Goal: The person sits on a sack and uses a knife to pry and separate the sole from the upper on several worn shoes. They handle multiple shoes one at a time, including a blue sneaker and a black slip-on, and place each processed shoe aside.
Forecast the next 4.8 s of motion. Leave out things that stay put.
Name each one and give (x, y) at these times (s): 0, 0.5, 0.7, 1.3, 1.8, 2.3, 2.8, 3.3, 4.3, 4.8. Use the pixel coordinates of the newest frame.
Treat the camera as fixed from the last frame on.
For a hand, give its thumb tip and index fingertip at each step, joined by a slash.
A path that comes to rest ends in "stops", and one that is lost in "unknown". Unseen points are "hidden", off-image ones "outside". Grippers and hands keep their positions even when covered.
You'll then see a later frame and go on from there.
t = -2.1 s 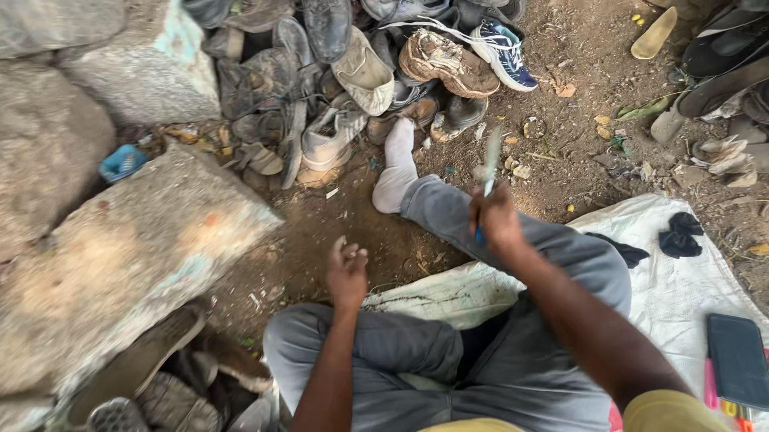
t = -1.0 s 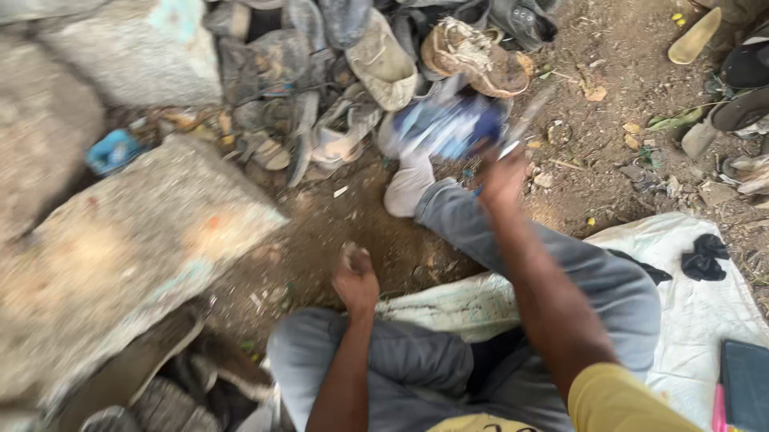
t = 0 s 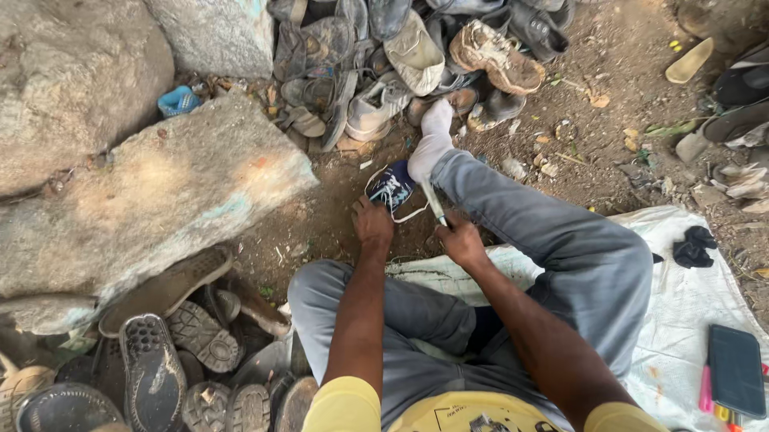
knife with blue handle: (435, 205) (418, 227) (414, 224) (414, 223) (412, 235) (417, 235) (422, 235) (427, 236) stops
blue sneaker with white laces: (392, 188) (390, 196) (390, 196) (391, 195) (395, 203) (393, 193) (396, 199) (404, 198) (413, 197) (413, 199)
left hand: (383, 208)/(379, 210) (380, 229)/(379, 222) (389, 232)/(375, 217) (388, 227)/(388, 221) (399, 237)/(396, 229) (391, 228)/(393, 224) (397, 227)/(394, 221) (413, 229)/(410, 224) (426, 227)/(427, 223) (428, 225)/(430, 218)
right hand: (438, 227)/(441, 217) (427, 238)/(432, 233) (426, 238)/(432, 234) (431, 232)/(426, 230) (422, 244)/(425, 244) (421, 250)/(423, 243) (431, 244)/(436, 251) (432, 250)/(434, 244) (428, 252)/(431, 258) (424, 251)/(428, 248)

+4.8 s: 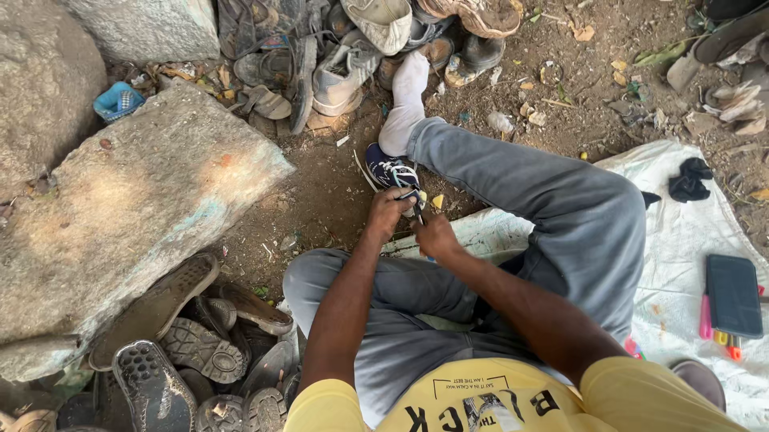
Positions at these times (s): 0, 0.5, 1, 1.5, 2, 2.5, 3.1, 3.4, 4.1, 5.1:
knife with blue handle: (419, 216) (422, 228) (420, 221) (420, 217) (427, 222) (415, 196) (411, 190) (410, 194) (406, 210) (419, 222)
blue sneaker with white laces: (394, 176) (396, 174) (396, 173) (401, 174) (391, 199) (388, 189) (390, 182) (394, 181) (392, 180) (392, 174)
left hand: (414, 198)/(415, 190) (416, 197)/(418, 188) (419, 194)/(423, 189) (424, 190)/(428, 186) (409, 198)/(408, 197) (395, 181)/(390, 180) (395, 178)/(389, 180) (399, 178)/(392, 181) (396, 176)/(391, 181) (410, 193)/(381, 176)
right hand: (413, 228)/(417, 223) (418, 242)/(425, 222) (416, 238)/(424, 209) (412, 224)/(416, 215) (424, 231)/(428, 221) (420, 212)/(428, 208) (417, 204)/(422, 195) (412, 203)/(414, 193) (409, 219)/(414, 211) (421, 237)/(423, 227)

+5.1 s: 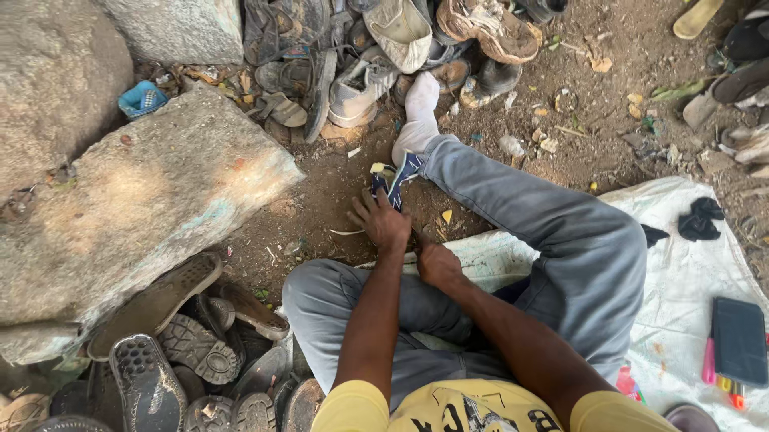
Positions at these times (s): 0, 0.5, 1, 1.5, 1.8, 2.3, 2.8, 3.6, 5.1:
knife with blue handle: (418, 236) (431, 219) (420, 208) (426, 225) (421, 228) (418, 257) (441, 228) (428, 237) hidden
blue sneaker with white laces: (394, 187) (402, 176) (389, 177) (389, 179) (389, 180) (389, 181) (401, 182) (392, 189) (389, 202)
sneaker sole with tan insole: hidden hidden hidden hidden (408, 185) (408, 185) (408, 185) (408, 185) (392, 166)
left hand: (411, 207)/(384, 188) (402, 176)/(391, 183) (395, 177)/(388, 186) (393, 174)/(388, 181) (390, 172)/(387, 180) (388, 171)/(385, 181) (397, 173)/(396, 183) (385, 177)/(392, 187) (382, 180)/(377, 182)
right hand: (420, 252)/(422, 242) (435, 234)/(439, 226) (424, 220)/(423, 205) (428, 238)/(429, 217) (421, 240)/(424, 226) (418, 273)/(426, 256) (434, 239)/(439, 230) (426, 247)/(434, 229) (399, 179)/(391, 161)

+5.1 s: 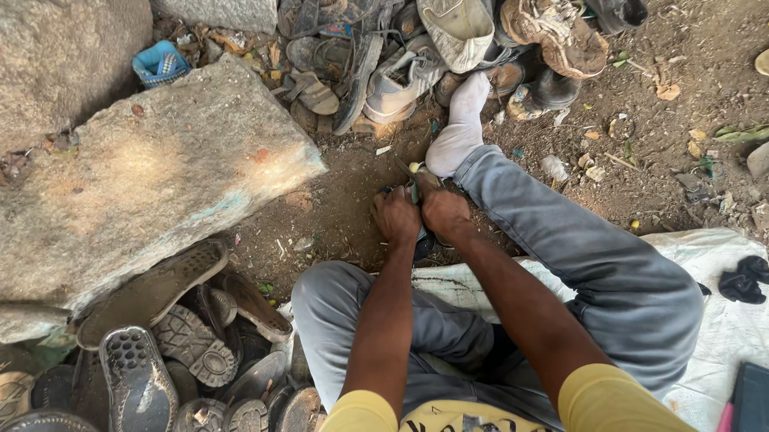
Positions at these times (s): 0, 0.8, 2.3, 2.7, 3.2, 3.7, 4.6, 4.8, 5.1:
knife with blue handle: hidden (439, 236) (458, 262) (461, 241) (451, 249) (436, 239) (535, 198) (547, 197) (520, 195)
blue sneaker with white laces: (412, 216) (415, 220) (395, 229) (425, 236) (425, 245) (422, 264) hidden hidden hidden
sneaker sole with tan insole: (425, 184) (433, 203) (433, 203) (433, 203) (425, 200) (419, 203) (405, 203) (310, 250) hidden
left hand: (409, 192)/(403, 193) (405, 198)/(400, 197) (368, 206)/(365, 213) (417, 202)/(399, 188) (411, 205)/(400, 202) (401, 221)/(393, 219) (391, 217)/(389, 218) (317, 297)/(300, 295) (314, 285)/(295, 272)
right hand: (429, 197)/(423, 175) (443, 241)/(442, 213) (466, 287)/(461, 258) (471, 255)/(476, 253) (457, 263)/(454, 238) (418, 263)/(420, 239) (525, 228)/(524, 219) (524, 225)/(523, 216) (508, 224)/(507, 215)

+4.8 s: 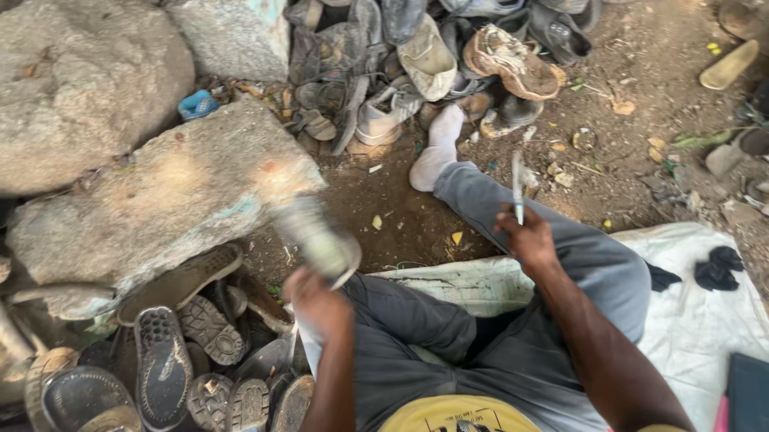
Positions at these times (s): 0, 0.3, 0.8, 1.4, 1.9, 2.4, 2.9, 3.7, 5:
knife with blue handle: (518, 194) (496, 196) (469, 199) (478, 204) (466, 209) (458, 214) (431, 215) (442, 216) (435, 223)
dusty black slip-on shoe: (350, 113) (350, 113) (349, 111) (400, 213) (414, 204) (410, 206) (407, 204) (416, 197) (416, 199)
left hand: (322, 278)/(308, 274) (318, 263)/(303, 253) (363, 150)/(352, 154) (406, 225)/(403, 218) (405, 220)/(400, 219) (407, 228)/(401, 213) (409, 225)/(404, 218) (416, 207)/(406, 203) (418, 216)/(413, 214)
right hand: (499, 219)/(500, 213) (488, 221)/(488, 214) (470, 223)/(477, 217) (477, 232)/(483, 228) (469, 239)/(474, 226) (463, 240)/(467, 228) (443, 231)/(447, 222) (446, 229)/(450, 218) (446, 247)/(447, 235)

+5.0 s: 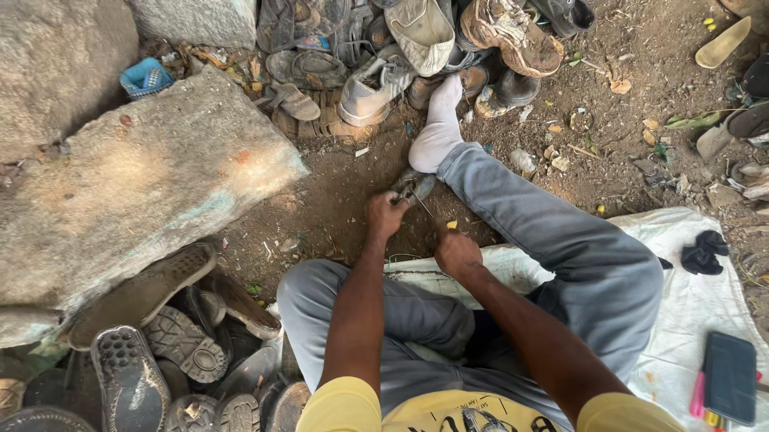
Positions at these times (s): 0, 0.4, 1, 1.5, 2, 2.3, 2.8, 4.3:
knife with blue handle: (427, 211) (425, 220) (416, 220) (411, 234) (417, 235) (422, 246) (430, 245) (429, 248)
dusty black slip-on shoe: (410, 188) (412, 192) (412, 193) (413, 196) (418, 200) (423, 202) (429, 203) (438, 203)
left hand: (406, 203)/(399, 200) (405, 200)/(397, 199) (404, 200)/(397, 197) (402, 196)/(397, 196) (410, 198)/(409, 200) (418, 197)/(418, 198) (424, 197)/(425, 197) (431, 221)/(443, 209)
right hand: (440, 237)/(439, 223) (430, 232)/(430, 219) (420, 235)/(421, 229) (411, 249)/(415, 243) (411, 243)/(415, 229) (422, 266)/(429, 251) (428, 253)/(433, 251) (421, 263)/(420, 261)

